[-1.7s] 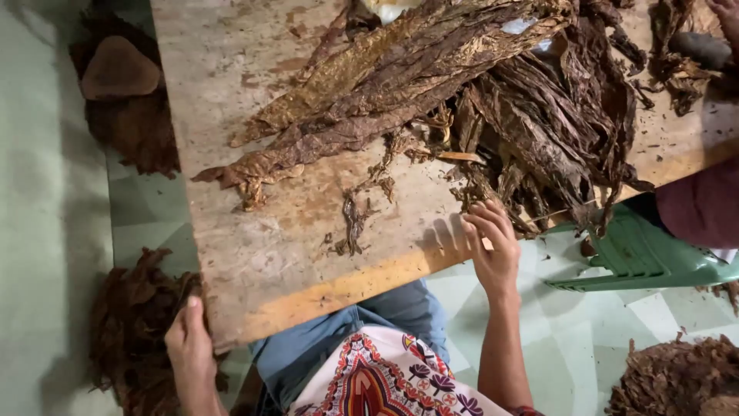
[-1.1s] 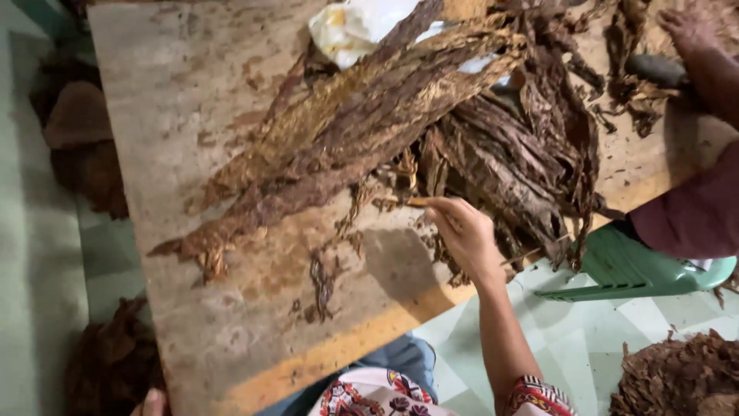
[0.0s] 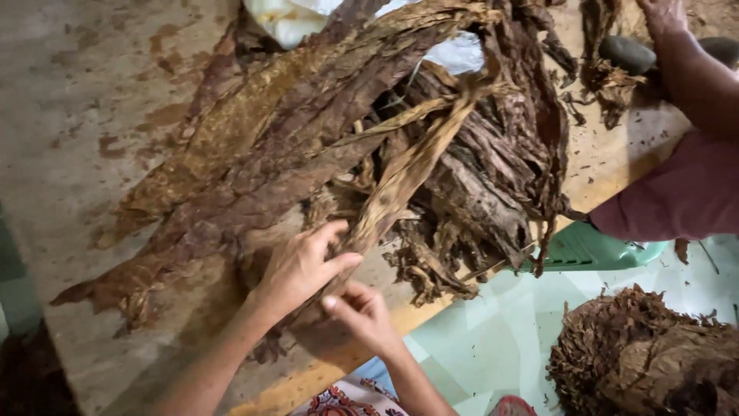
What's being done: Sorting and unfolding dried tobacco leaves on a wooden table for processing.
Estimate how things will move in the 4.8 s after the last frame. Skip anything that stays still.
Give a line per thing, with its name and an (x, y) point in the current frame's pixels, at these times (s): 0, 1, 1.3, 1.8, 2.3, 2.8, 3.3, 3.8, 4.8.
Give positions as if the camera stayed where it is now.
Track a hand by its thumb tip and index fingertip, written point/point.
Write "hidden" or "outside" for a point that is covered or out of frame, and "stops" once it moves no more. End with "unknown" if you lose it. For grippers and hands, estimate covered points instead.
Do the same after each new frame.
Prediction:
broad tan tobacco leaf: (379, 210) (331, 260) (297, 269) (321, 267) (328, 282) (288, 295) (319, 295) (304, 255) (264, 214)
left hand: (354, 254)/(343, 225) (284, 306)/(283, 302) (236, 291)/(237, 288) (293, 347)/(306, 345) (312, 324)/(296, 293) (233, 281)/(241, 279) (278, 310)/(283, 299) (283, 234)/(281, 230) (153, 162)/(182, 160)
right hand: (329, 300)/(333, 306) (354, 260)/(341, 260) (330, 276)/(329, 283) (352, 277)/(343, 273) (353, 287)/(348, 272) (367, 294)/(360, 296) (376, 242)/(375, 232) (355, 232)/(356, 219) (411, 223)/(417, 196)

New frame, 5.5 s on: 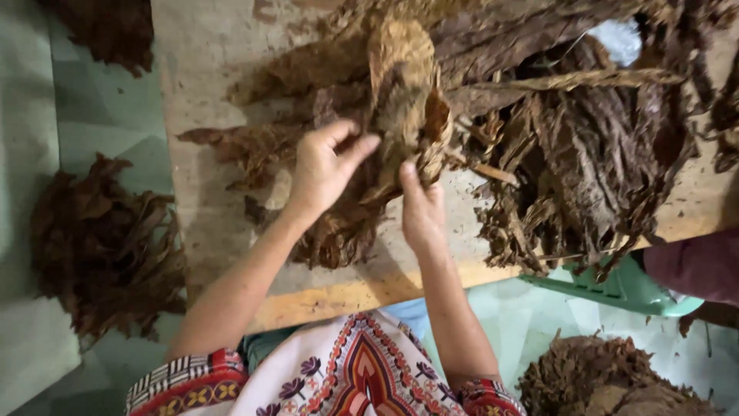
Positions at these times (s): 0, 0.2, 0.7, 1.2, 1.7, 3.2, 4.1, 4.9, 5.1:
broad tan tobacco leaf: (395, 144) (411, 164) (406, 159) (402, 173) (399, 184) (379, 187) (311, 209) (337, 176) (329, 176)
left hand: (380, 140)/(367, 140) (352, 117)/(355, 124) (393, 173)/(371, 194) (375, 171)/(376, 178) (377, 182)/(373, 173) (358, 211)/(333, 149) (246, 278)/(279, 271) (341, 116)/(330, 127) (323, 78)/(313, 91)
right hand: (408, 160)/(403, 151) (434, 166)/(427, 160) (433, 179)/(420, 179) (422, 187)/(408, 194) (430, 191)/(415, 185) (391, 232)/(398, 225) (394, 147)/(338, 148) (400, 133)/(392, 140) (424, 141)/(411, 152)

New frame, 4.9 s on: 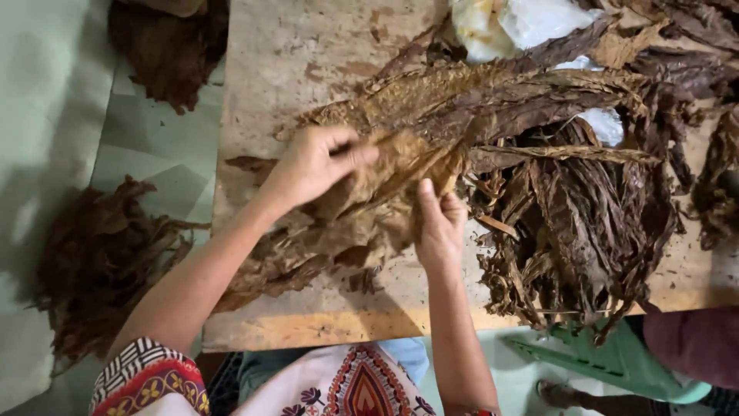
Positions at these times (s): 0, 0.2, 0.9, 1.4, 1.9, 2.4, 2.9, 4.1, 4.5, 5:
broad tan tobacco leaf: (364, 208) (355, 209) (373, 223) (395, 247) (353, 225) (342, 237) (383, 207) (375, 201) (369, 207) (366, 207)
left hand: (375, 159)/(364, 167) (363, 130)/(352, 139) (467, 198)/(446, 188) (416, 210)/(411, 212) (417, 172)/(416, 175) (276, 251)/(283, 245) (369, 197)/(362, 191) (343, 190)/(342, 178) (317, 189)/(314, 179) (297, 191)/(295, 181)
right hand: (420, 179)/(413, 184) (438, 188)/(426, 197) (433, 206)/(453, 189) (505, 255)/(515, 279) (358, 228)/(353, 215) (341, 238)/(347, 224) (420, 200)/(419, 203) (434, 170)/(431, 156) (457, 146)/(464, 149) (461, 126)/(453, 131)

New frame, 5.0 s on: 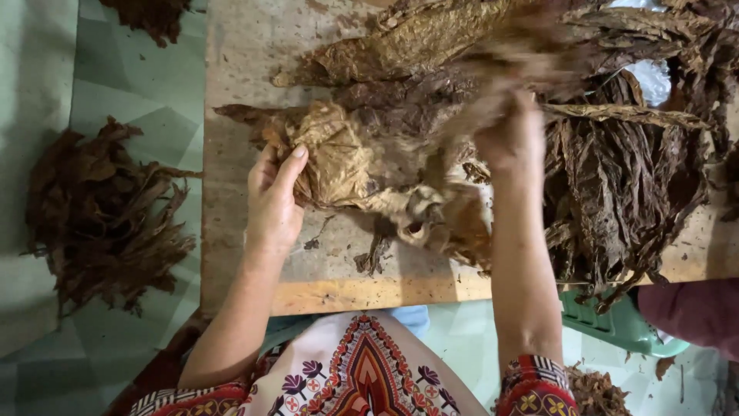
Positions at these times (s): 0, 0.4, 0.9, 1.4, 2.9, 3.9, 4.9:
broad tan tobacco leaf: (381, 173) (387, 138) (384, 116) (389, 115) (388, 128) (419, 139) (409, 174)
left hand: (302, 153)/(299, 140) (365, 126)/(288, 53) (320, 53)/(329, 63) (350, 78)/(356, 90) (282, 34)/(300, 45) (425, 172)/(431, 147) (408, 228)/(410, 177)
right hand: (501, 78)/(491, 83) (423, 105)/(412, 98) (461, 105)/(458, 112) (450, 90)/(436, 83) (465, 126)/(462, 146) (495, 120)/(496, 136) (456, 131)/(474, 114)

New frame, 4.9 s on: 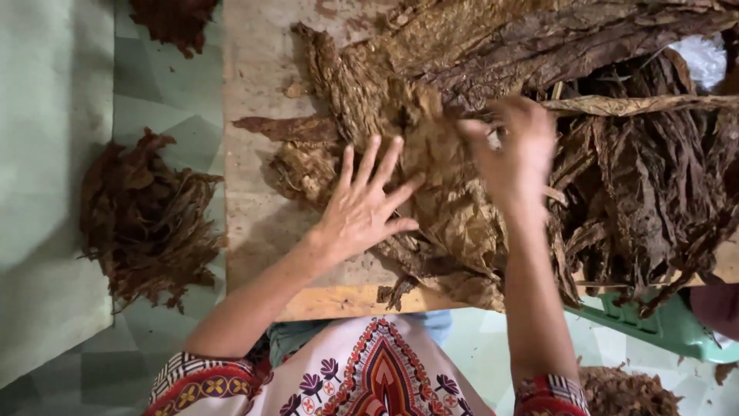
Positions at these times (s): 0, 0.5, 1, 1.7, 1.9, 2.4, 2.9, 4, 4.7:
broad tan tobacco leaf: (421, 173) (419, 164) (401, 166) (396, 191) (388, 174) (400, 172) (427, 200) (599, 63) (375, 203)
left hand: (421, 229)/(422, 176) (412, 232)/(421, 181) (355, 108)/(329, 103) (327, 73)/(309, 51) (282, 46)/(254, 17) (300, 96)/(296, 78) (486, 186)/(492, 160) outside/(330, 37) (317, 226)/(321, 213)
right hand: (470, 126)/(489, 106) (492, 99)/(505, 97) (435, 105)/(453, 79) (339, 152)/(351, 95) (346, 145)/(354, 95) (510, 192)/(523, 185) (541, 226)/(542, 215) outside (468, 299)/(475, 272)

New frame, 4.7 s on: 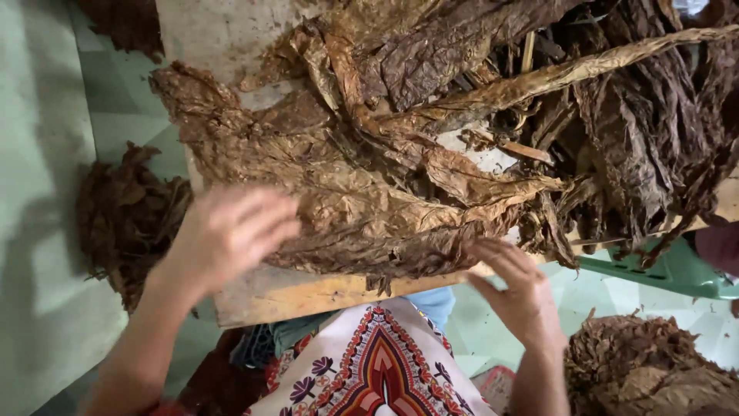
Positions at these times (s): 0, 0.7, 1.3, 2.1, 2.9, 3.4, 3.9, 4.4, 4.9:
broad tan tobacco leaf: (352, 191) (362, 188) (372, 191) (345, 180) hidden hidden hidden hidden hidden
long narrow brown tobacco leaf: (456, 110) (456, 110) (456, 110) (456, 110) (461, 109) (487, 95) (493, 149) (442, 161) (424, 190)
left hand: (296, 223)/(298, 208) (338, 109)/(319, 92) (269, 115)/(267, 81) (374, 213)/(378, 206) unknown
right hand: (463, 274)/(467, 246) (371, 260)/(363, 223) (454, 236)/(449, 224) (507, 207)/(514, 181) (486, 120)/(478, 125) (494, 106)/(486, 116) (508, 169)/(502, 157) (435, 184)/(435, 185) (425, 216)/(432, 213)

